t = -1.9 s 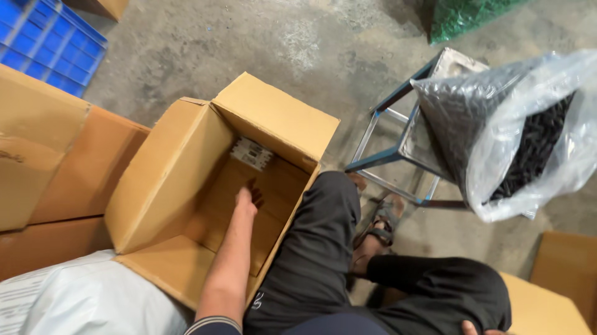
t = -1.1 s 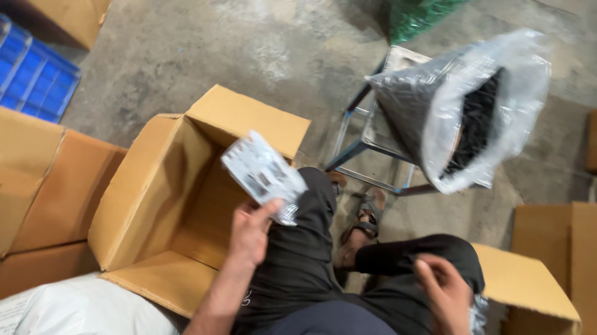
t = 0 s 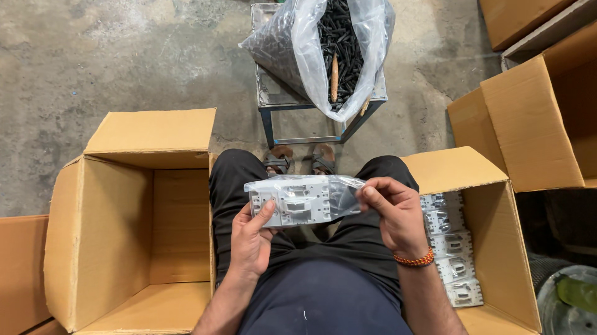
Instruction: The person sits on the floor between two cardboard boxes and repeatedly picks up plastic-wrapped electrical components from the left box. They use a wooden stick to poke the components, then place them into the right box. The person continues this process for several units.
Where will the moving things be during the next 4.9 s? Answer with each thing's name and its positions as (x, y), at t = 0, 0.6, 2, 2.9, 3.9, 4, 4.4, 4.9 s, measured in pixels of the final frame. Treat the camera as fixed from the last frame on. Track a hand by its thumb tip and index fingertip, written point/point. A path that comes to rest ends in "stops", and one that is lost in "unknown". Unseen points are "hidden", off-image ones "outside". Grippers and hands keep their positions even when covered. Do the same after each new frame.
plastic-wrapped white electrical component: (294, 201) (311, 212) (293, 213) (297, 212) (292, 210) (288, 210) (262, 215) (266, 211)
left hand: (269, 203)/(272, 197) (268, 198)/(291, 201) (272, 204)/(278, 192) (267, 199)/(277, 186) (266, 206)/(282, 181) (264, 204)/(288, 181) (243, 200)/(268, 186) (249, 199)/(274, 183)
right hand: (368, 191)/(363, 188) (344, 219)/(337, 201) (342, 208)/(334, 204) (333, 219)/(327, 203) (327, 215)/(322, 206) (323, 219)/(317, 210) (342, 122)/(344, 115) (330, 71)/(329, 64)

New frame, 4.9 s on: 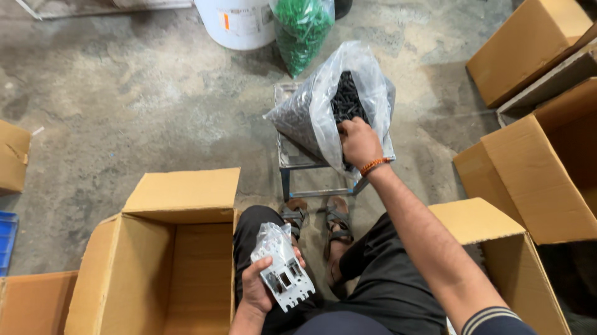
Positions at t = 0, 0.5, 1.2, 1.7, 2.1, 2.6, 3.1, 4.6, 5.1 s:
plastic-wrapped white electrical component: (283, 272) (286, 264) (292, 275) (295, 275) (297, 275) (287, 276) (283, 276) (296, 275) (295, 274)
pointed wooden stick: (346, 144) (346, 144) (346, 144) (346, 144) (346, 144) (346, 144) (355, 135) (341, 293) (355, 285)
small black plastic pin: hidden (359, 178) (328, 279) (319, 280) (317, 281) hidden hidden hidden hidden
left hand: (267, 260)/(290, 242) (274, 249)/(293, 238) (276, 255)/(297, 239) (283, 258)/(296, 241) (292, 263)/(293, 245) (278, 261)/(287, 246) (270, 262)/(288, 247) (281, 259)/(295, 246) (284, 267)/(279, 239)
right hand: (341, 135)/(339, 129) (361, 187)/(360, 184) (336, 284)/(333, 272) (330, 286)/(329, 275) (330, 295)/(322, 283) (342, 219)/(340, 214) (353, 149)/(360, 148) (348, 295)/(339, 288) (353, 284)/(365, 274)

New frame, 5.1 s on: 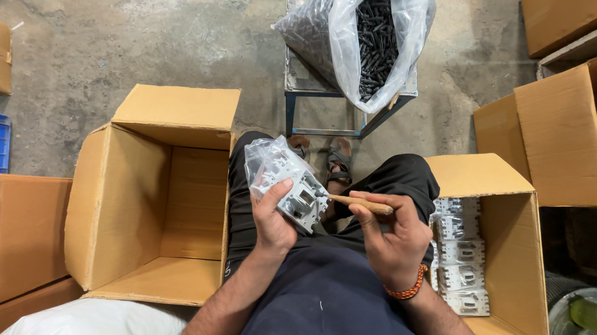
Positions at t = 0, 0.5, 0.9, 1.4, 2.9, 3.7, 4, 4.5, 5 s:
plastic-wrapped white electrical component: (297, 192) (293, 189) (298, 186) (323, 173) (343, 192) (326, 217) (320, 214) (337, 221) (498, 274)
pointed wooden stick: (361, 204) (389, 82) (365, 63) stops
left hand: (286, 183)/(283, 156) (264, 168)/(285, 153) (262, 161)/(292, 149) (299, 164)/(258, 139) (329, 175)/(333, 180) (346, 220)/(336, 185) (320, 217)/(316, 186) (331, 227)/(327, 186) (337, 213)/(332, 189)
right hand: (357, 204)/(372, 197) (383, 95)/(393, 96) (352, 174)/(341, 157) (341, 208)/(343, 180) (381, 205)/(388, 170) (331, 183)/(323, 188) (328, 215)/(325, 194) (345, 234)/(343, 205) (515, 287)/(532, 275)

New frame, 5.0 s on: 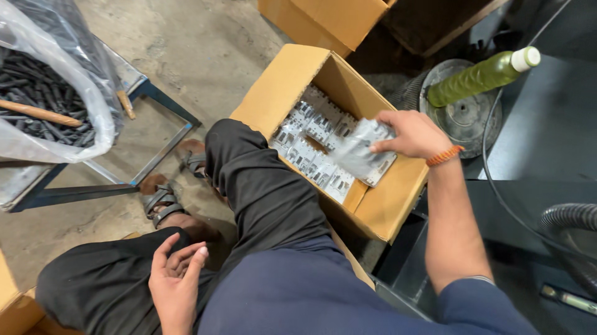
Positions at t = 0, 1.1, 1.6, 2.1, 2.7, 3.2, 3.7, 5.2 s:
cardboard divider sheet: outside outside outside outside outside outside outside (398, 120)
left hand: (202, 251)/(180, 234) (169, 283)/(156, 273) outside (142, 304)/(107, 310) (126, 273)/(104, 267) (104, 298)/(92, 299) outside (112, 264)/(94, 267)
right hand: (376, 150)/(380, 128) (344, 165)/(351, 155) (243, 161)/(253, 129) (234, 158)/(240, 126) (229, 161)/(231, 126) (215, 170)/(217, 130) (209, 172)/(213, 127) (456, 104)/(467, 93)

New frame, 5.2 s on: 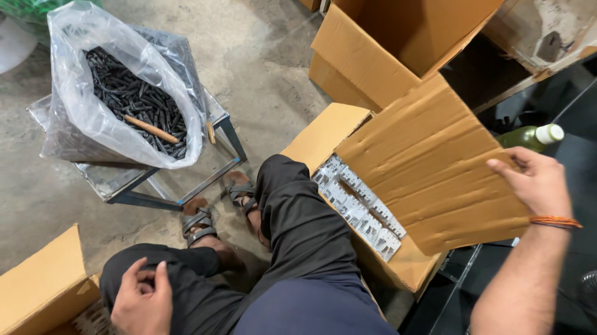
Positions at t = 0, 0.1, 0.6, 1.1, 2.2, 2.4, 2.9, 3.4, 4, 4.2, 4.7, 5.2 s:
plastic-wrapped white electrical component: (164, 332) (164, 332) (164, 332) (164, 332) (164, 332) (164, 332) (171, 334) outside (150, 321) (182, 310) (178, 313) (189, 305)
cardboard divider sheet: (434, 169) (438, 170) (386, 190) (369, 194) hidden hidden hidden hidden (292, 273) stops
left hand: (160, 265)/(145, 265) (162, 265)/(148, 265) (159, 263)/(151, 266) (155, 264)/(149, 270) outside (174, 334)/outside (181, 329)/outside outside outside/(132, 320) (161, 321)/(165, 300) (155, 313)/(164, 300) (152, 310)/(163, 298)
right hand: (490, 162)/(501, 153) (494, 162)/(502, 153) (418, 171)/(417, 166) (350, 207)/(371, 176) (264, 205)/(268, 173) (262, 203)/(266, 171) (261, 202)/(263, 171) (260, 206)/(261, 172) (226, 252)/(217, 248) (222, 269)/(220, 263) (225, 263)/(215, 271) (243, 261)/(238, 262)

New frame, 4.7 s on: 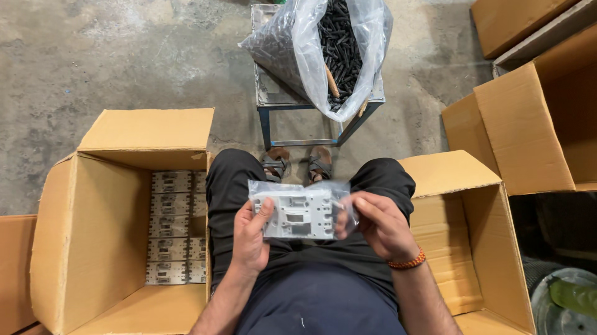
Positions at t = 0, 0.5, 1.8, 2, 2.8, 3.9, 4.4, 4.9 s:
plastic-wrapped white electrical component: (295, 213) (295, 215) (317, 220) (324, 217) (270, 205) (259, 205) stops
small black plastic pin: hidden hidden hidden hidden hidden (341, 78) (314, 170) (275, 210)
left hand: (268, 201)/(275, 197) (266, 198)/(275, 196) (264, 195)/(270, 201) (233, 186)/(243, 187) (269, 206)/(281, 184) (222, 197)/(271, 177) (230, 191)/(271, 180) (241, 189)/(267, 182)
right hand: (356, 204)/(340, 204) (348, 214)/(341, 212) (353, 220)/(345, 210) (360, 213)/(350, 209) (304, 219)/(297, 216) (346, 76)/(345, 69) (328, 170)/(322, 165) (286, 212)/(283, 206)

